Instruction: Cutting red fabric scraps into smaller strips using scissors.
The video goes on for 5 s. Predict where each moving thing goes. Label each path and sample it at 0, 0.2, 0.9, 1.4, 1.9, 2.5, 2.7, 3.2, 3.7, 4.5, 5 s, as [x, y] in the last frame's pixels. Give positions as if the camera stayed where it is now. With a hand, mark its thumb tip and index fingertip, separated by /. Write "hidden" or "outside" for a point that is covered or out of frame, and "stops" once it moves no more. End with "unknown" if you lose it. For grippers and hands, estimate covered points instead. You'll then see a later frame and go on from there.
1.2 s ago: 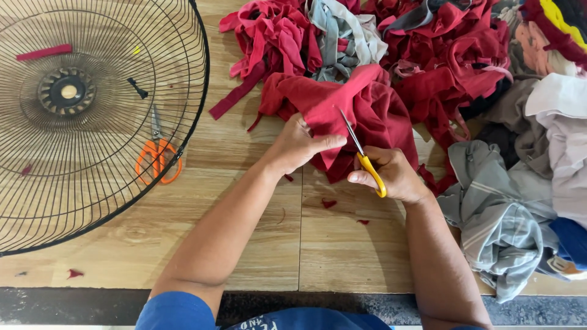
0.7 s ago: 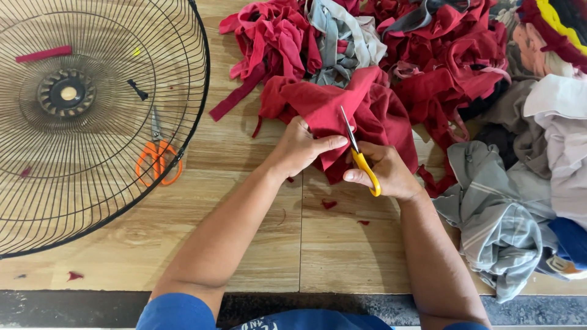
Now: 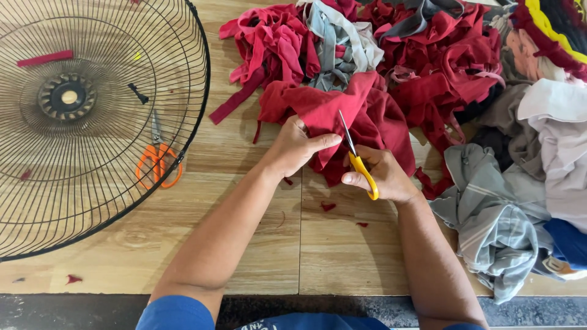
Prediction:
left hand: [343, 140]/[337, 129] [341, 137]/[334, 127] [342, 140]/[335, 128] [341, 136]/[334, 125] [346, 141]/[336, 131] [347, 149]/[339, 136] [346, 152]/[340, 136] [343, 142]/[336, 130] [340, 139]/[334, 128] [334, 110]/[319, 118] [331, 119]/[323, 107]

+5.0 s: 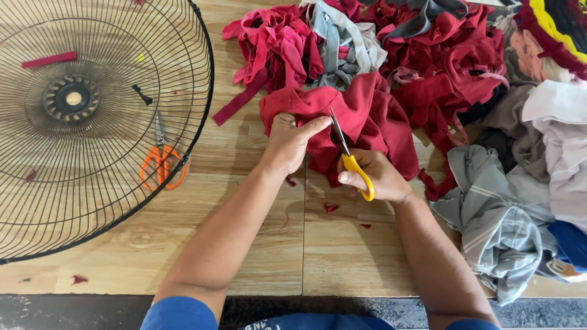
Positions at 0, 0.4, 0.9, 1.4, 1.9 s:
yellow-handled scissors: [349, 159] [344, 151] [359, 158] [366, 150] [362, 142]
left hand: [333, 119]/[325, 107] [340, 134]/[332, 112] [336, 143]/[326, 123] [333, 155]/[329, 128] [328, 155]/[331, 123]
right hand: [338, 179]/[342, 175] [331, 167]/[337, 168] [351, 179]/[353, 170] [367, 183]/[360, 153] [367, 176]/[357, 144]

